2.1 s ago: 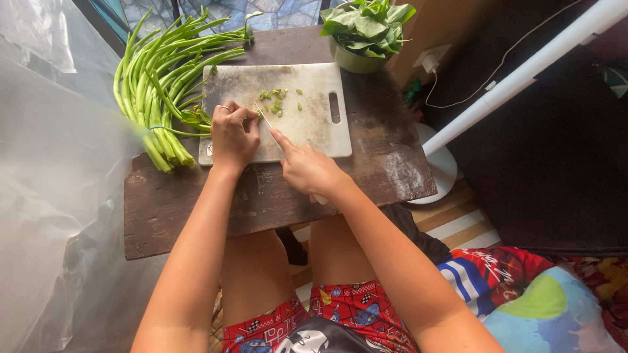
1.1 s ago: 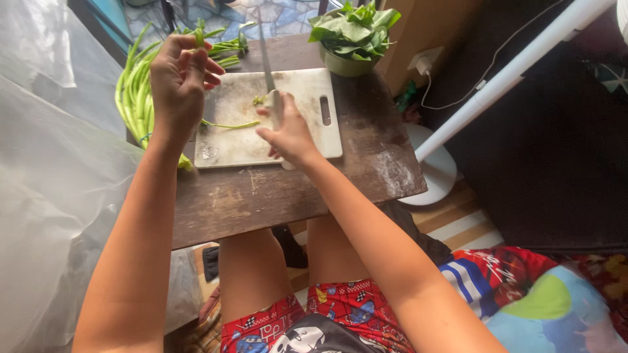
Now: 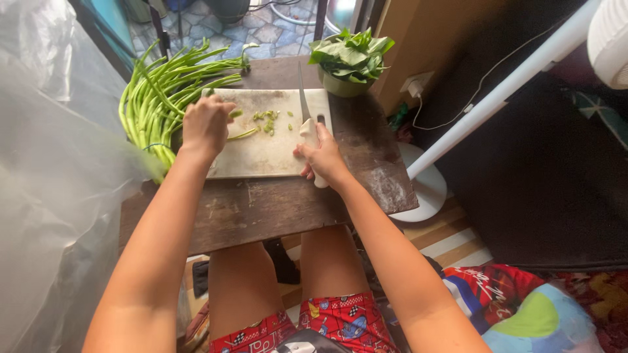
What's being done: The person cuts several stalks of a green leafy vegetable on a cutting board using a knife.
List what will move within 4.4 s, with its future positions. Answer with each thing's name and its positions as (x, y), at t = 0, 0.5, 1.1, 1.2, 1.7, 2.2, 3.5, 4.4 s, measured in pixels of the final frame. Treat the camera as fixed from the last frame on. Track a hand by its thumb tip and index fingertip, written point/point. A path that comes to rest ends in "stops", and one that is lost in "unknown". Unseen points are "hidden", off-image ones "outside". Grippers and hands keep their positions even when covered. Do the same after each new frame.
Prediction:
white-handled kitchen knife: (307, 120) (281, 139) (319, 92) (314, 115) (288, 129) (253, 129) (275, 147) (280, 145)
short thin leafy green stalk: (233, 137) (233, 137) (233, 137) (233, 137) (195, 139) (221, 140) (242, 135) (218, 141)
pile of chopped green stem pieces: (268, 121) (268, 121) (268, 121) (268, 121) (283, 112) (289, 115) stops
left hand: (231, 112)/(233, 105) (233, 139)/(241, 129) (335, 188)/(341, 180) (282, 149)/(286, 147) (243, 130)/(241, 129) (249, 146)/(235, 121) (240, 139)/(244, 128) (263, 133)/(261, 136)
right hand: (299, 146)/(304, 128) (290, 154)/(285, 121) (322, 110)/(319, 72) (313, 124)/(301, 87) (297, 150)/(288, 121) (242, 170)/(247, 165) (294, 171)/(276, 137) (290, 169)/(284, 142)

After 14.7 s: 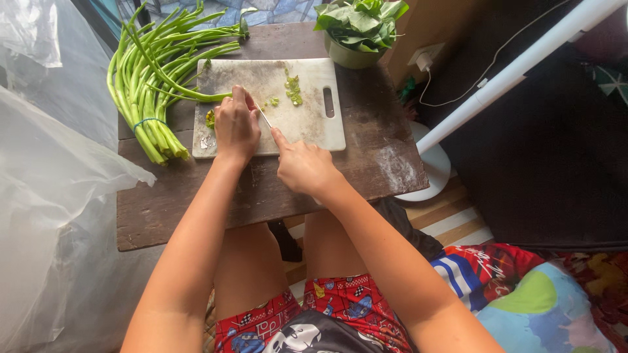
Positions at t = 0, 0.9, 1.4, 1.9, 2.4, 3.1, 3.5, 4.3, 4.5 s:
short thin leafy green stalk: (211, 119) (252, 112) (251, 114) (263, 112) hidden hidden hidden hidden hidden
left hand: (255, 112)/(250, 102) (251, 112)/(243, 99) (253, 120)/(244, 105) (260, 115)/(257, 114) (259, 114)/(259, 113) (257, 114)/(254, 113) (253, 117)/(254, 114) (246, 119)/(245, 117) (246, 117)/(245, 116)

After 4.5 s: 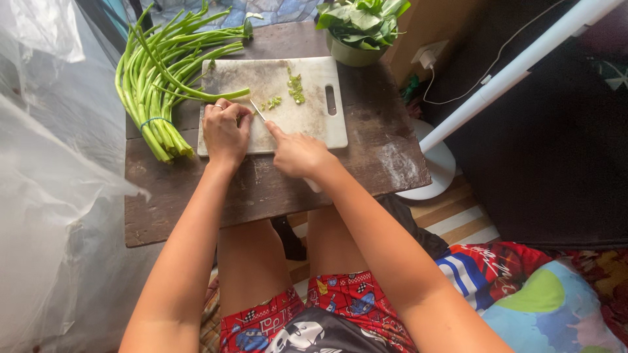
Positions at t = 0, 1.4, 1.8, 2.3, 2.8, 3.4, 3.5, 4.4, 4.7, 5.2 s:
short thin leafy green stalk: hidden (256, 112) (256, 112) (255, 112) (248, 111) (253, 112) (253, 112) (248, 115) (243, 116) (249, 112)

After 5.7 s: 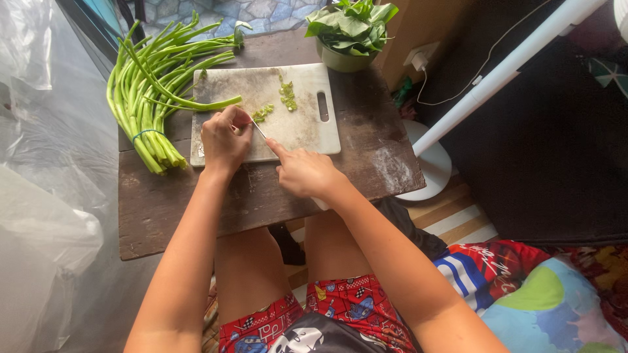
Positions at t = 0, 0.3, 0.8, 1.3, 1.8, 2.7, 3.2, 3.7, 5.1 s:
white-handled kitchen knife: (267, 139) (261, 129) (261, 136) (257, 134) (267, 139) (250, 130) (257, 145) (249, 136) (243, 125)
long thick curved green stalk: (165, 92) (165, 92) (165, 92) (165, 92) (165, 92) (165, 92) (165, 92) (165, 92) (147, 103)
left hand: (249, 123)/(247, 119) (251, 121)/(247, 119) (243, 125)/(236, 115) (244, 126)/(239, 113) (243, 126)/(235, 111) (240, 125)/(233, 112) (240, 129)/(233, 112) (237, 129)/(231, 115) (213, 93)/(213, 85)
right hand: (280, 168)/(269, 134) (281, 162)/(262, 125) (279, 167)/(266, 132) (272, 166)/(259, 133) (279, 169)/(269, 136) (268, 162)/(254, 126) (271, 175)/(260, 141) (266, 166)/(255, 134) (257, 153)/(249, 123)

